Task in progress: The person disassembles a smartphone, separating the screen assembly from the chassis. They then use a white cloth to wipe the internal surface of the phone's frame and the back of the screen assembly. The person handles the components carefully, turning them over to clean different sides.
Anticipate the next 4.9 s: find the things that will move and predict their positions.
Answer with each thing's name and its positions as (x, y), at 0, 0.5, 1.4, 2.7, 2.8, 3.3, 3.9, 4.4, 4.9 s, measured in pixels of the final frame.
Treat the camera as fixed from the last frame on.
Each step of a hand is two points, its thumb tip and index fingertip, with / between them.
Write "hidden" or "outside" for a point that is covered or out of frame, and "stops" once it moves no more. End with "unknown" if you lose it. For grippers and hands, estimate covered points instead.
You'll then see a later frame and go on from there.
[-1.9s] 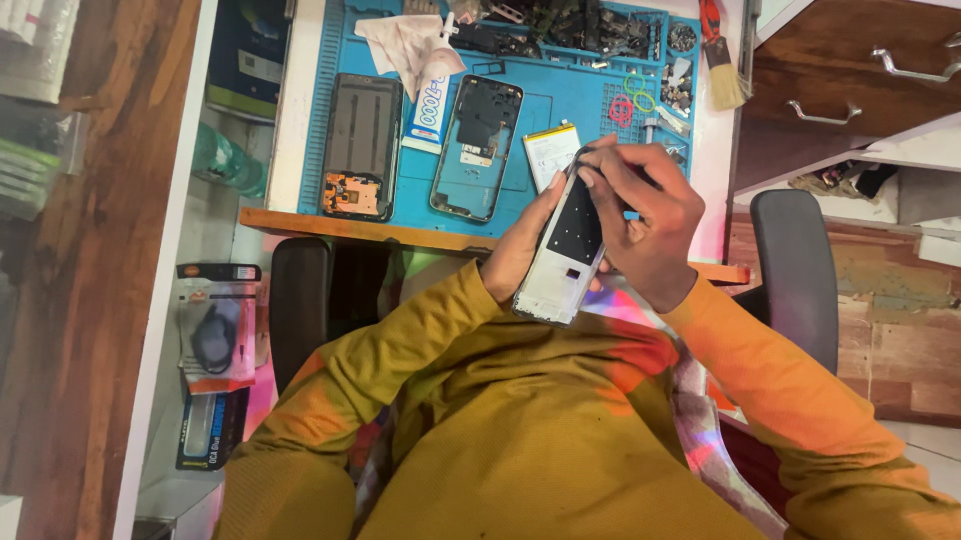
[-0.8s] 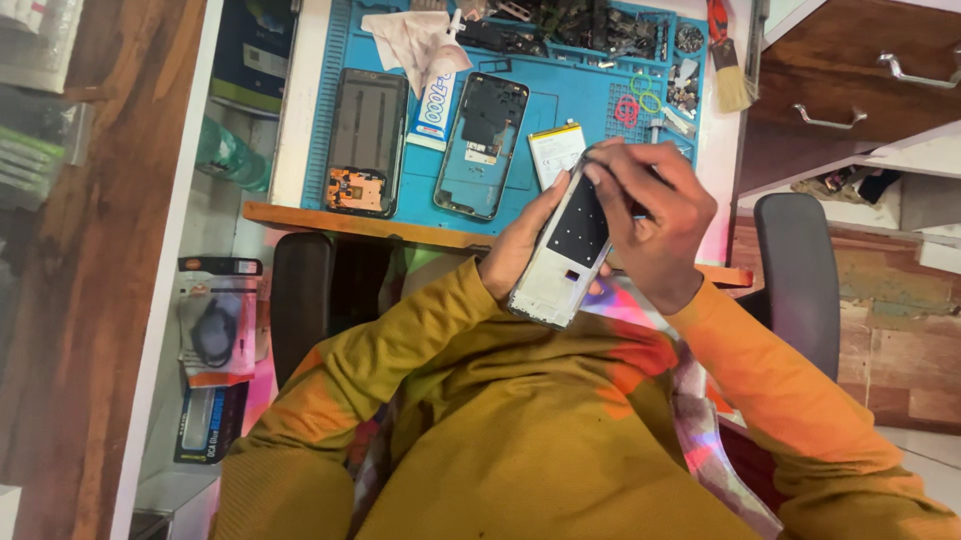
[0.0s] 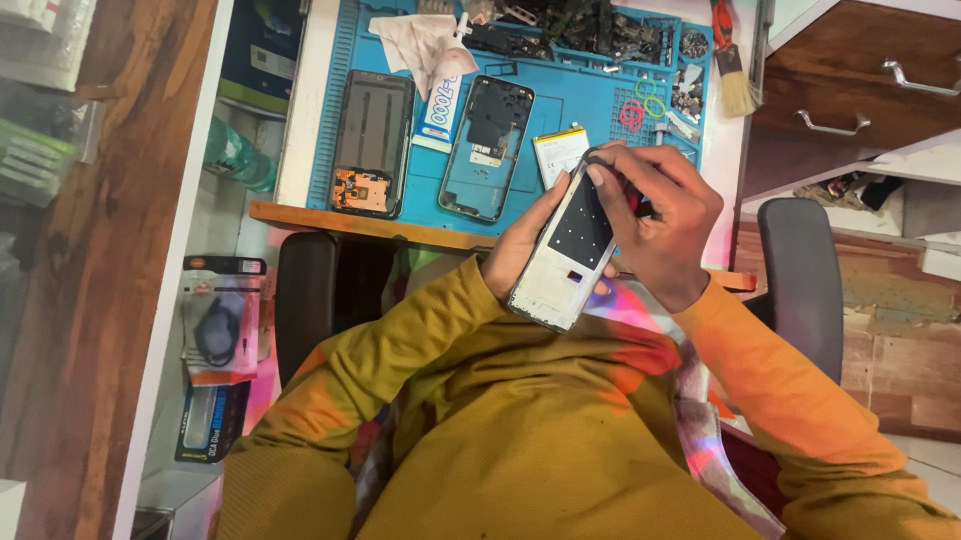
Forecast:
silver phone frame with black dotted panel: (571, 245) (569, 243) (560, 243) (560, 236) (559, 237) (560, 238) (560, 221) stops
left hand: (556, 176)/(610, 212) (553, 176)/(602, 213) (545, 172)/(602, 159) (544, 168)/(594, 158) (542, 166)/(595, 155) (539, 180)/(585, 166) (529, 163)/(574, 143) (527, 157)/(585, 152) (525, 163)/(569, 147)
right hand: (595, 168)/(602, 153) (597, 166)/(605, 150) (579, 183)/(583, 161) (561, 197)/(566, 171) (559, 200)/(560, 178) (556, 210)/(555, 192) (545, 220)/(550, 199) (537, 241)/(534, 223) (539, 249)/(534, 233)

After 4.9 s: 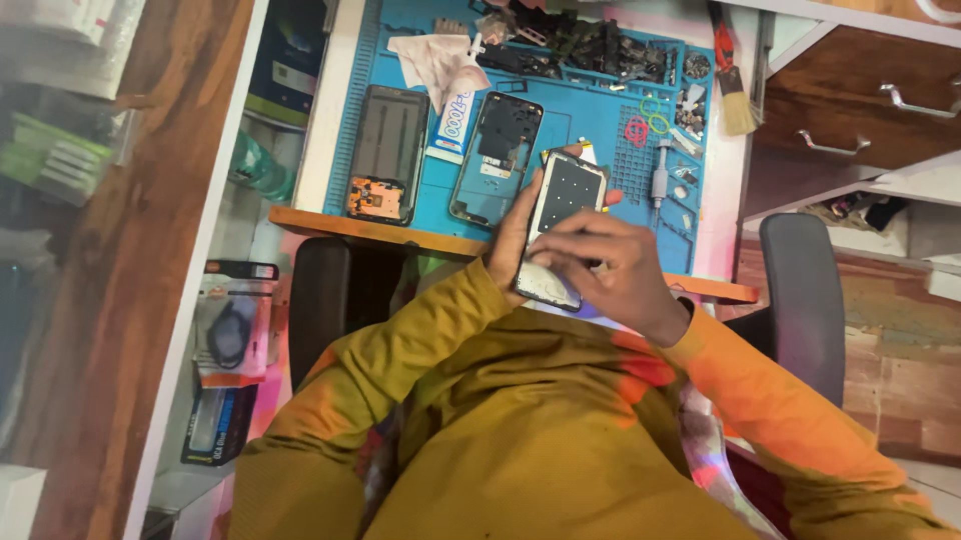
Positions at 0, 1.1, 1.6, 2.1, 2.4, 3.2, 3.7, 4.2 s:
silver phone frame with black dotted panel: (562, 229) (573, 247) (563, 242) (571, 232) (563, 229) (555, 219) stops
thin scraping tool with dark tip: hidden hidden hidden (563, 214) hidden hidden (541, 242) (538, 236)
left hand: (531, 174)/(574, 159) (562, 182)/(615, 213) (551, 175)/(597, 163) (551, 175)/(596, 160) (539, 170)/(603, 176) (529, 155)/(578, 136) (529, 161)/(575, 143) (529, 153)/(578, 134)
right hand: (544, 257)/(539, 241) (596, 182)/(601, 161) (559, 224)/(559, 203) (562, 222)/(566, 203) (540, 248)/(544, 232) (531, 258)/(533, 239) (541, 251)/(541, 231) (540, 247)/(541, 225)

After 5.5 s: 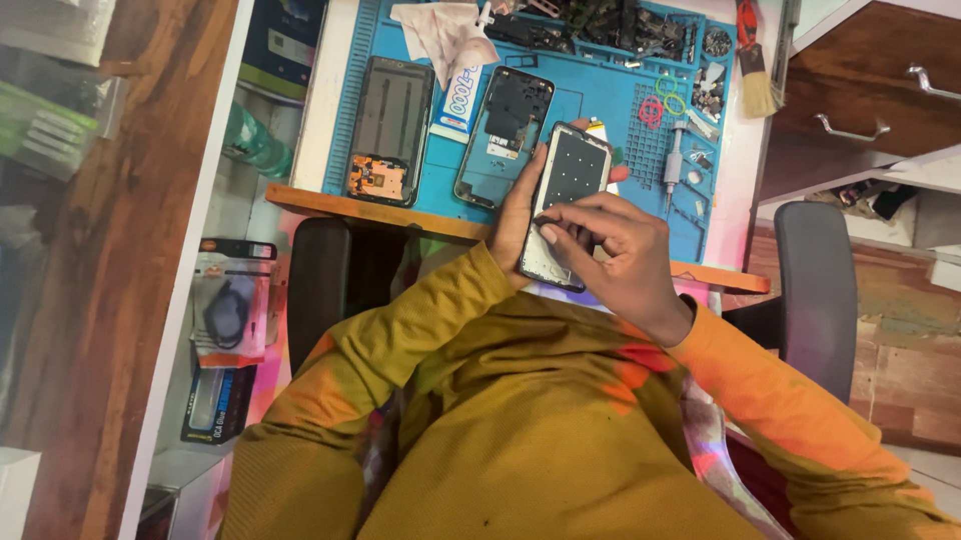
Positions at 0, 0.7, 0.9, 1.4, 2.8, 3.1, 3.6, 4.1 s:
right hand: (549, 233)/(548, 212) (548, 227)/(549, 207) (545, 233)/(545, 210) (550, 224)/(551, 206) (538, 240)/(542, 220) (535, 246)/(535, 226) (544, 241)/(543, 222) (534, 253)/(533, 233)

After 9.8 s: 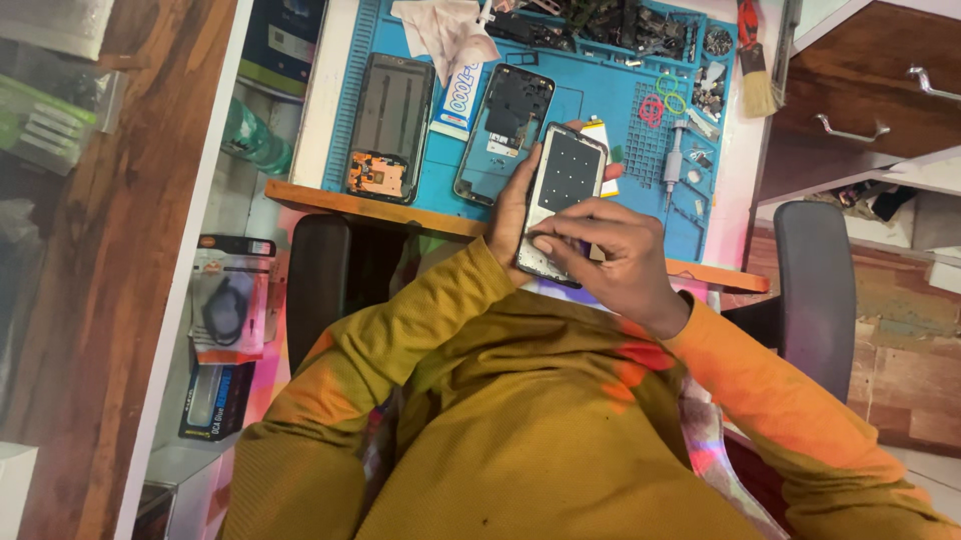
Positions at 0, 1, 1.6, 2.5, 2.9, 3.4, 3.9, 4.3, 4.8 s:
thin scraping tool with dark tip: (539, 234) (536, 229) (534, 232) (535, 233) (534, 229) (534, 231) (534, 233) (534, 237) (555, 218)
right hand: (540, 245)/(537, 227) (537, 240)/(539, 221) (535, 242)/(537, 223) (537, 244)/(536, 225) (536, 239)/(536, 221) (529, 260)/(524, 241) (537, 242)/(536, 223) (536, 248)/(535, 229) (532, 255)/(531, 236)

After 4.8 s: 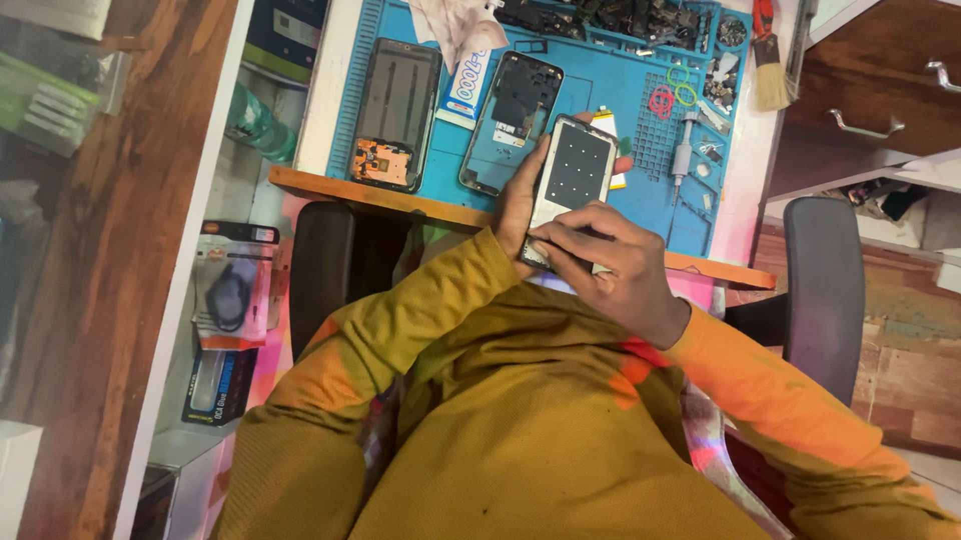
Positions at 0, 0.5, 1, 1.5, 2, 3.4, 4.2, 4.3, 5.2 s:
silver phone frame with black dotted panel: (569, 195) (569, 197) (581, 180) (645, 108) (658, 73) (683, 12) (664, 15) (666, 16) (667, 24)
thin scraping tool with dark tip: (564, 211) (588, 190) (615, 166) (832, 80) (598, 151) (604, 75) (596, 72) (569, 134) (620, 64)
left hand: (542, 131)/(594, 113) (540, 131)/(591, 118) (547, 104)/(605, 86) (593, 8)/(694, 27) outside outside outside outside outside
right hand: (540, 249)/(539, 230) (544, 258)/(542, 239) (609, 177)/(617, 162) (715, 91)/(735, 72) (618, 155)/(653, 108) (616, 94)/(661, 43) (606, 79)/(634, 36) (593, 123)/(622, 80) (623, 80)/(668, 38)

